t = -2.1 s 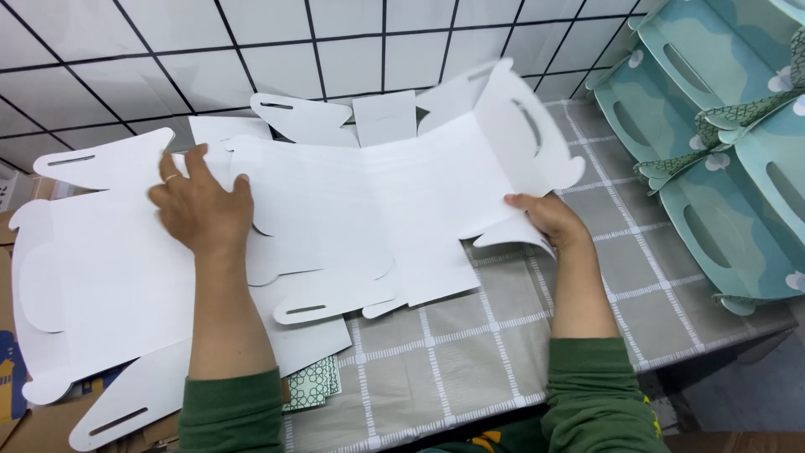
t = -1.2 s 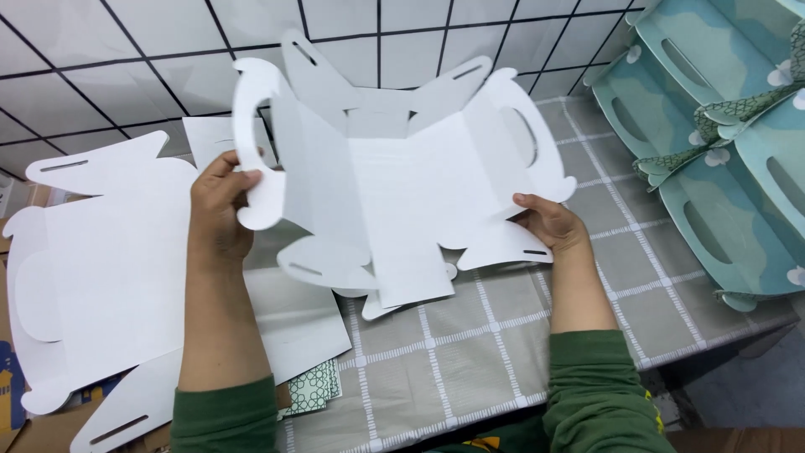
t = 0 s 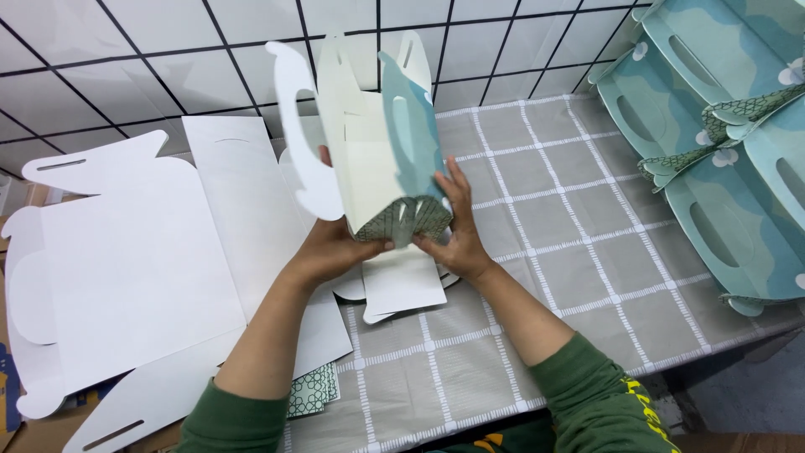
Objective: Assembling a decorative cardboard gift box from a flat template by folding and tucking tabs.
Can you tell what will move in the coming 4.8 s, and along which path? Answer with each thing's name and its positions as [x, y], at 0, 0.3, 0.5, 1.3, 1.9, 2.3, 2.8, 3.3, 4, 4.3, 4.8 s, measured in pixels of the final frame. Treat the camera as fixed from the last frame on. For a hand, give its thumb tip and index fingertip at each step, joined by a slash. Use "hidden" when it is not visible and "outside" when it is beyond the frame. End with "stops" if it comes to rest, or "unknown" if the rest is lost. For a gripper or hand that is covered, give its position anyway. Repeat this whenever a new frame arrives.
teal and white cardboard gift box: [381, 164] [383, 166] [385, 165] [371, 157] [384, 145] [380, 148] [368, 147] [392, 152] [405, 156] [412, 156] [412, 163]
left hand: [396, 253]/[368, 188] [372, 218]/[334, 169] [368, 217]/[305, 147] [355, 198]/[274, 147] [364, 209]/[333, 150] [379, 212]/[345, 151] [337, 180]/[293, 149] [305, 183]/[261, 153] [293, 200]/[295, 207] [290, 201]/[293, 206] [358, 196]/[346, 169]
right hand: [407, 237]/[435, 171] [457, 204]/[475, 170] [480, 191]/[500, 167] [451, 205]/[473, 172] [427, 211]/[446, 197] [417, 221]/[423, 187] [384, 293]/[365, 259] [434, 201]/[443, 192] [429, 203]/[442, 202] [438, 198]/[442, 196] [425, 215]/[422, 210]

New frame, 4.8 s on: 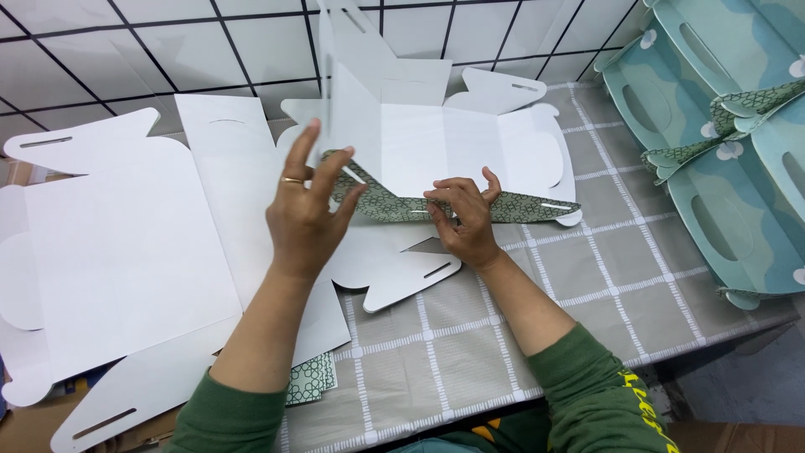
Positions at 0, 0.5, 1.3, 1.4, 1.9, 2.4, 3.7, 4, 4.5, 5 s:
teal and white cardboard gift box: [415, 148] [424, 153] [423, 153] [419, 152] [413, 156] [424, 153] [430, 130] [404, 134] [428, 164] [426, 151]
left hand: [360, 182]/[348, 152] [391, 208]/[406, 172] [392, 199]/[400, 201] [387, 192]/[389, 200] [376, 182]/[380, 179] [383, 206]/[407, 163] [398, 200]/[394, 198] [339, 177]/[339, 179] [339, 193]/[335, 185] [406, 216]/[317, 129]
right hand: [427, 203]/[424, 198] [430, 201]/[424, 201] [446, 212]/[430, 183] [447, 207]/[441, 171] [493, 236]/[488, 230] [452, 207]/[450, 200] [426, 215]/[426, 202] [511, 168]/[543, 142] [495, 187]/[540, 146] [493, 181]/[537, 145]

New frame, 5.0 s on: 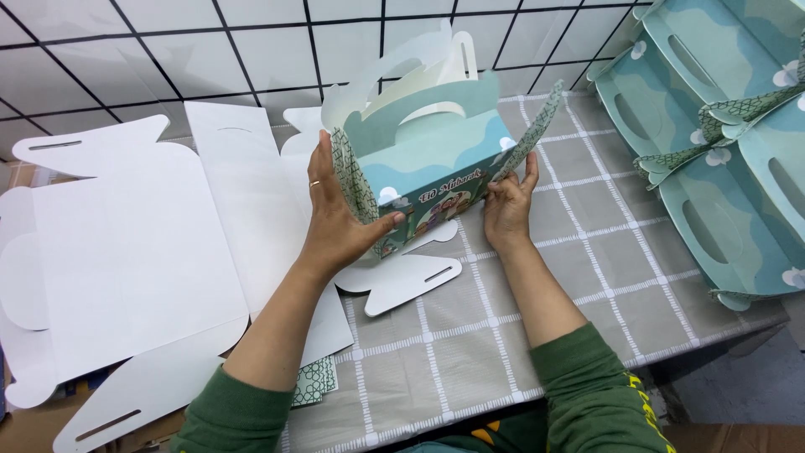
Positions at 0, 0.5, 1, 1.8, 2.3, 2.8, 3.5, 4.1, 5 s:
teal and white cardboard gift box: [425, 157] [430, 164] [437, 171] [424, 138] [416, 137] [406, 140] [393, 141] [377, 158] [360, 156]
left hand: [406, 220]/[320, 135] [363, 227]/[307, 120] [365, 197]/[337, 134] [407, 219]/[371, 151] [386, 205]/[384, 173] [366, 224]/[398, 193] [329, 196]/[336, 177] [286, 163]/[324, 157] [358, 204]/[364, 177]
right hand: [490, 186]/[533, 152] [538, 174]/[530, 158] [510, 181]/[521, 154] [456, 208]/[479, 154] [435, 211]/[496, 161] [442, 196]/[473, 164] [450, 197]/[463, 174] [458, 193]/[468, 169] [476, 207]/[494, 193]

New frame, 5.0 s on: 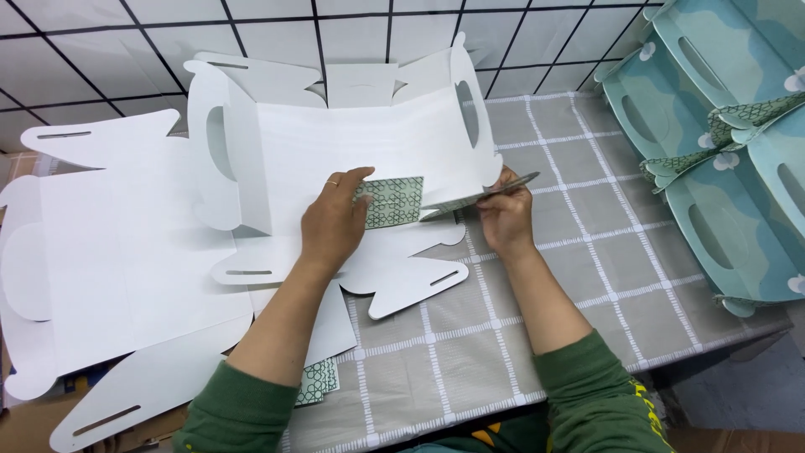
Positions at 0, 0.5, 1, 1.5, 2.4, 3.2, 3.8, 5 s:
teal and white cardboard gift box: [365, 154] [358, 155] [358, 162] [358, 159] [370, 156] [383, 157] [380, 153] [403, 128]
left hand: [362, 202]/[369, 174] [384, 195]/[388, 199] [401, 203]/[409, 200] [416, 221]/[417, 207] [336, 284]/[368, 197] [278, 208]/[260, 194] [307, 200]/[314, 183] [393, 217]/[427, 198]
right hand: [480, 207]/[500, 193] [436, 203]/[463, 195] [422, 216]/[447, 171] [423, 214]/[441, 211] [441, 202]/[453, 195] [443, 201]/[451, 189] [438, 197]/[447, 184] [434, 207]/[434, 180]

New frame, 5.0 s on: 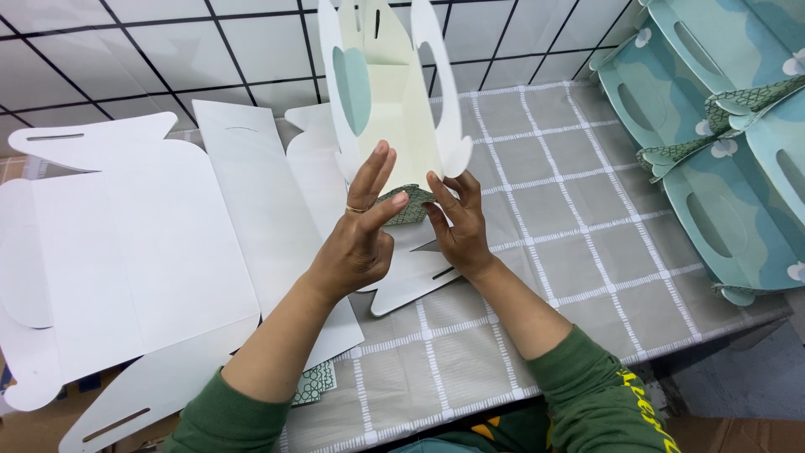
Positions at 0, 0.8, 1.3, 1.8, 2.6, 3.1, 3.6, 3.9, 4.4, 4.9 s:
teal and white cardboard gift box: [392, 123] [384, 125] [396, 133] [404, 170] [398, 145] [419, 146] [420, 138] [414, 133] stops
left hand: [384, 215]/[416, 196] [391, 226]/[417, 216] [368, 230]/[354, 201] [340, 197]/[297, 136] [344, 191]/[283, 139] [338, 203]/[308, 139] [343, 212]/[312, 128] [354, 216]/[328, 137] [374, 208]/[356, 138] [385, 197]/[366, 159]
right hand: [427, 203]/[426, 176] [418, 209]/[416, 200] [437, 198]/[440, 199] [506, 189]/[506, 186] [500, 172]/[485, 143] [493, 167]/[506, 144] [455, 184]/[479, 157] [433, 193]/[455, 148] [423, 229]/[436, 168] [413, 222]/[450, 216]

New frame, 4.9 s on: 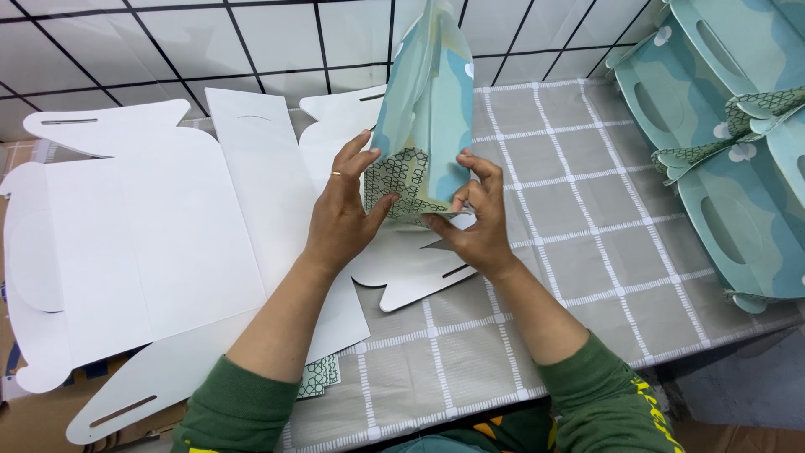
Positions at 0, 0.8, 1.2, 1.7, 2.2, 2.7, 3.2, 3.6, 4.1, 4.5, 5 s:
teal and white cardboard gift box: [421, 128] [425, 130] [426, 122] [430, 125] [427, 126] [421, 127] [426, 145] [404, 138] stops
left hand: [395, 193]/[377, 154] [396, 190]/[408, 156] [415, 195]/[412, 145] [405, 209]/[386, 166] [382, 210]/[375, 146] [342, 190]/[305, 132] [370, 233]/[389, 216] [342, 191]/[347, 165] [378, 194]/[400, 214] [409, 202]/[416, 192] [397, 200]/[407, 186]
right hand: [422, 219]/[460, 214] [430, 212]/[440, 215] [425, 234]/[446, 224] [431, 208]/[458, 211] [429, 204]/[450, 192] [437, 204]/[458, 201] [482, 204]/[500, 212] [459, 197]/[468, 161] [425, 211]/[462, 194] [438, 213]/[468, 204] [446, 204]/[482, 195]

